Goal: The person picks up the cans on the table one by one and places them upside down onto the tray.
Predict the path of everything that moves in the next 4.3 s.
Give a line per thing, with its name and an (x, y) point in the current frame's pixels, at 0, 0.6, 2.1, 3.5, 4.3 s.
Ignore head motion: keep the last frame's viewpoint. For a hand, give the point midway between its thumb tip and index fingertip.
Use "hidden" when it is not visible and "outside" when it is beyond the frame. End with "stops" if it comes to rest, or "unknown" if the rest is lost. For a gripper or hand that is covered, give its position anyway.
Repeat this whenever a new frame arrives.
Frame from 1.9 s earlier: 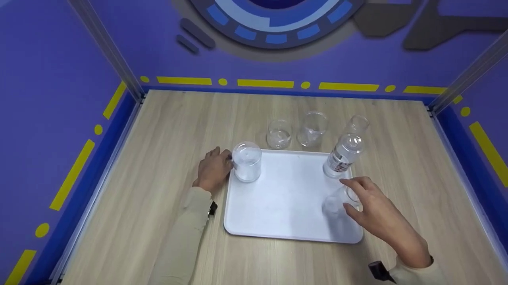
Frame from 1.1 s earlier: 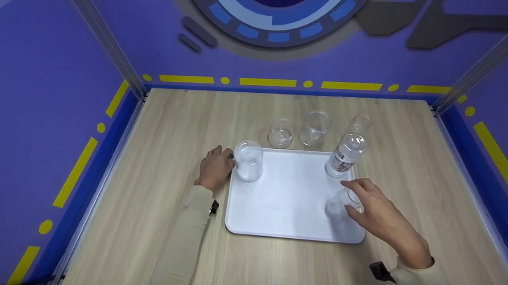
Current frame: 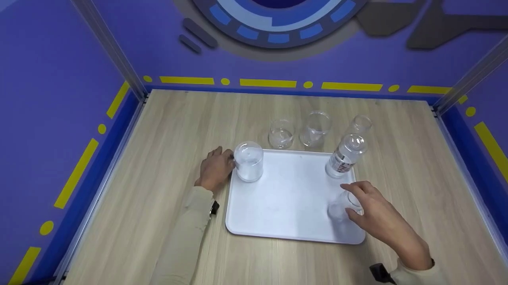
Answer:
right hand: (347, 202) (347, 202) (345, 206) (358, 178) (381, 147)

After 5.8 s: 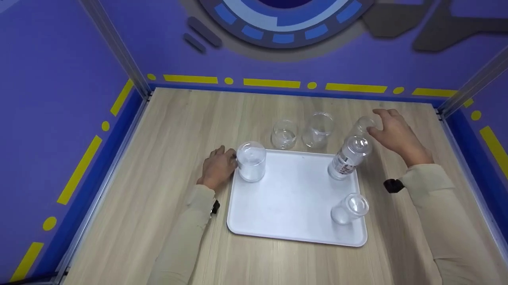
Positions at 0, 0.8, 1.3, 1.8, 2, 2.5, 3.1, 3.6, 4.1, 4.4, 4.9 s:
tall slim clear plastic can without label: (360, 131) (358, 131) (359, 131) (364, 131) (367, 131) (371, 129) (377, 126) (376, 126) (372, 125) (370, 125) (363, 128)
right hand: (372, 121) (359, 125) (360, 127) (368, 127) (371, 127) (376, 125) (386, 121) (390, 121) (392, 121) (391, 123) (385, 127)

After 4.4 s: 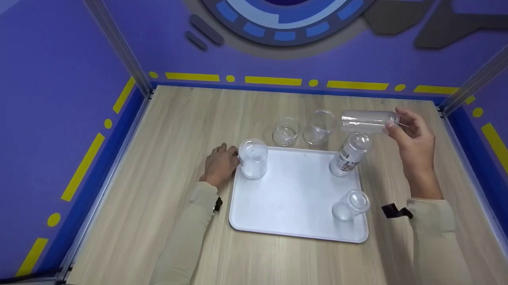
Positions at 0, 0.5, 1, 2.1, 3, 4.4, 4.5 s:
tall slim clear plastic can without label: (371, 121) (365, 124) (358, 128) (339, 141) (328, 148) (320, 156) (319, 156)
left hand: (241, 159) (242, 158) (242, 158) (241, 158) (238, 157) (293, 151) (295, 153)
right hand: (393, 120) (386, 123) (383, 127) (364, 140) (353, 146) (345, 153) (345, 153)

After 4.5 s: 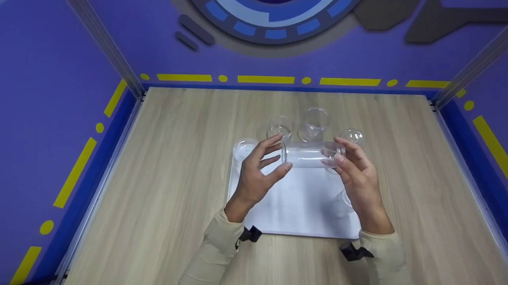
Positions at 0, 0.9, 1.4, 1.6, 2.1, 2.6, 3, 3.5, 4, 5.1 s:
tall slim clear plastic can without label: (313, 154) (309, 156) (293, 153) (284, 152) (265, 154) (256, 157) (249, 160) (242, 167) (242, 173) (243, 187)
left hand: (289, 152) (288, 157) (274, 154) (267, 153) (252, 154) (249, 155) (246, 158) (244, 161) (246, 167) (253, 183)
right hand: (338, 151) (333, 153) (355, 148) (372, 143) (389, 144) (375, 151) (365, 158) (356, 163) (355, 169) (354, 169)

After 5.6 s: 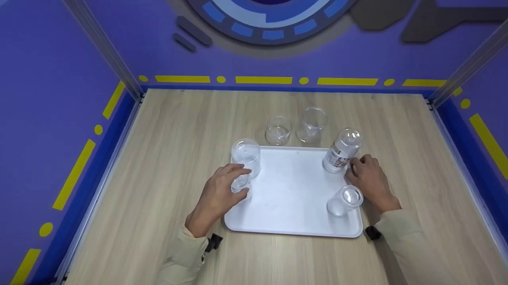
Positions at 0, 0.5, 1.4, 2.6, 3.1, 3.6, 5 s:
left hand: (251, 184) (251, 185) (250, 187) (253, 170) (266, 157) (280, 139) (286, 116)

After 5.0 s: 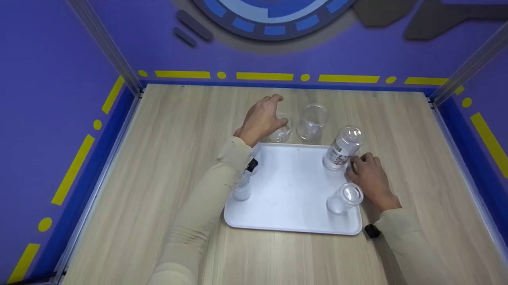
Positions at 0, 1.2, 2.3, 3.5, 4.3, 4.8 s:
left hand: (287, 113) (292, 116) (290, 122) (288, 128) stops

